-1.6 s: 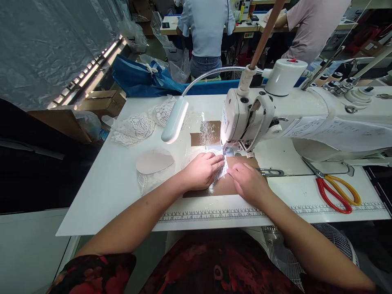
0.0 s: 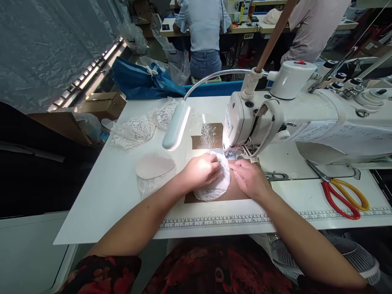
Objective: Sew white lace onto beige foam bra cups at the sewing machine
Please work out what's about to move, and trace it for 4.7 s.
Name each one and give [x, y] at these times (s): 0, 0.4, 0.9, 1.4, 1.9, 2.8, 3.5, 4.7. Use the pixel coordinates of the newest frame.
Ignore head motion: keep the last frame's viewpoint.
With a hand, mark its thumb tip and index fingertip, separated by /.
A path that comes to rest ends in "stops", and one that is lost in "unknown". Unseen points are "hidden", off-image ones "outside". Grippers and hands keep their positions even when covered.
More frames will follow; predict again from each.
beige foam bra cup with white lace: [214, 178] [214, 181] [214, 180] [214, 178] [214, 169] [210, 154] [211, 155] [209, 151]

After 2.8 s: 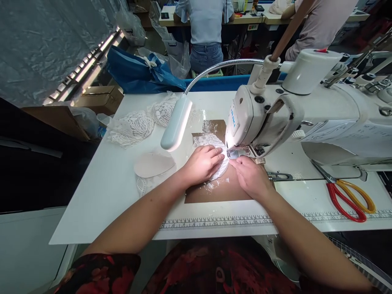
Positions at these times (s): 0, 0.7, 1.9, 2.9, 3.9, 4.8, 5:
left hand: [221, 164]/[224, 157] [218, 171]/[215, 173] [225, 172]/[228, 164] [221, 169]/[220, 172] [224, 178]/[226, 172] [223, 171]/[227, 163] [225, 170]/[228, 165]
right hand: [239, 168]/[228, 162] [239, 172]/[226, 170] [240, 174]/[227, 168] [228, 172]/[228, 167] [238, 175]/[228, 171] [239, 168]/[230, 160] [237, 170]/[228, 164]

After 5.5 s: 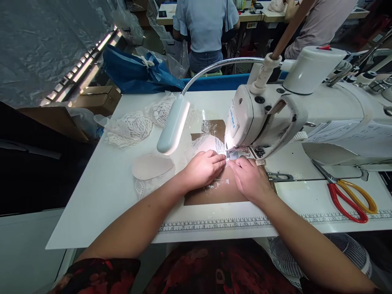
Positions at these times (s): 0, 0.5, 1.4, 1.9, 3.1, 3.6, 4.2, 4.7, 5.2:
beige foam bra cup with white lace: [210, 146] [207, 139] [190, 139] stops
beige foam bra cup with white lace: [153, 171] [153, 171] [153, 170] [218, 196] [228, 191] [222, 182] [218, 177] [217, 178] [214, 174]
left hand: [224, 168]/[227, 162] [218, 159]/[221, 152] [151, 159]/[145, 156] [217, 190]/[223, 170] [227, 175]/[225, 172] [222, 174]/[226, 158] [221, 175]/[227, 166] [224, 180]/[226, 171] [219, 172]/[223, 163]
right hand: [238, 170]/[228, 163] [236, 170]/[228, 163] [236, 172]/[229, 166] [241, 173]/[235, 173] [234, 173]/[229, 170] [232, 171]/[228, 162] [239, 167]/[231, 162] [237, 170]/[228, 166] [239, 170]/[227, 163]

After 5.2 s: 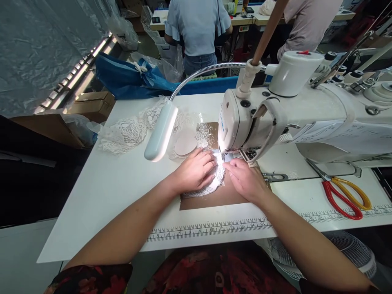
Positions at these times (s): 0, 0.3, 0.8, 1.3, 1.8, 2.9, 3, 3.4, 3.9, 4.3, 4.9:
beige foam bra cup with white lace: [209, 177] [213, 175] [213, 171] [212, 166] [210, 160] [205, 158] [205, 158] [205, 158] [205, 152] stops
left hand: [214, 175]/[218, 165] [217, 178]/[225, 169] [217, 179]/[225, 169] [217, 173]/[224, 165] [218, 169]/[224, 162] [206, 177]/[203, 182] [206, 175]/[201, 181] [206, 178]/[204, 181] [215, 180]/[223, 170] [217, 177]/[223, 165] [212, 178]/[219, 173]
right hand: [234, 172]/[222, 166] [235, 170]/[225, 163] [232, 171]/[223, 166] [232, 170]/[223, 165] [234, 171]/[224, 169] [232, 175]/[222, 173] [232, 175]/[222, 172] [232, 175]/[219, 170] [233, 177]/[220, 171] [236, 173]/[224, 167] [232, 180]/[219, 179]

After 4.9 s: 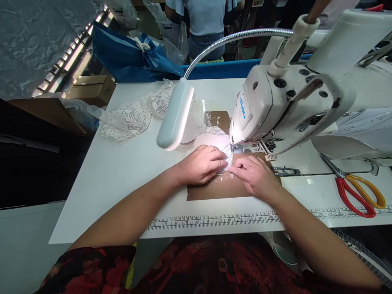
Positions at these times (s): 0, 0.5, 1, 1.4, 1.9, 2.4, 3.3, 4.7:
beige foam bra cup with white lace: [212, 144] [212, 144] [212, 145] [212, 145] [212, 143] [211, 141] [209, 135] [203, 148]
left hand: [221, 170]/[228, 165] [220, 171]/[229, 170] [222, 173]/[231, 170] [223, 174]/[231, 173] [224, 165]/[231, 157] [224, 163]/[231, 155] [222, 155]/[229, 149] [223, 168]/[223, 169]
right hand: [241, 172]/[228, 171] [245, 174]/[230, 173] [244, 174]/[229, 172] [244, 173]/[230, 170] [243, 175]/[231, 173] [243, 170]/[232, 166] [247, 165]/[231, 156] [232, 164]/[231, 169]

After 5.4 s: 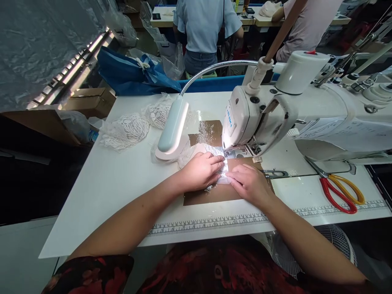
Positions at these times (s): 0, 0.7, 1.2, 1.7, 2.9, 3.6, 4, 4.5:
beige foam bra cup with white lace: [203, 154] [202, 151] [200, 147] [199, 143] [209, 195] [206, 211] [213, 206] [219, 206]
small metal thread snips: [276, 174] [276, 174] [276, 174] [276, 174] [263, 168] [218, 182] [223, 179] [237, 180]
left hand: [220, 175]/[224, 165] [221, 171]/[225, 161] [218, 164]/[221, 158] [215, 161]/[217, 152] [213, 181]/[212, 176] [218, 191]/[203, 195] [207, 195]/[214, 186] [197, 201]/[202, 186]
right hand: [230, 177]/[226, 179] [231, 174]/[226, 172] [230, 171]/[224, 166] [229, 170]/[223, 162] [269, 180]/[256, 168] [219, 185]/[214, 183] [218, 187]/[218, 184] [228, 189]/[228, 188]

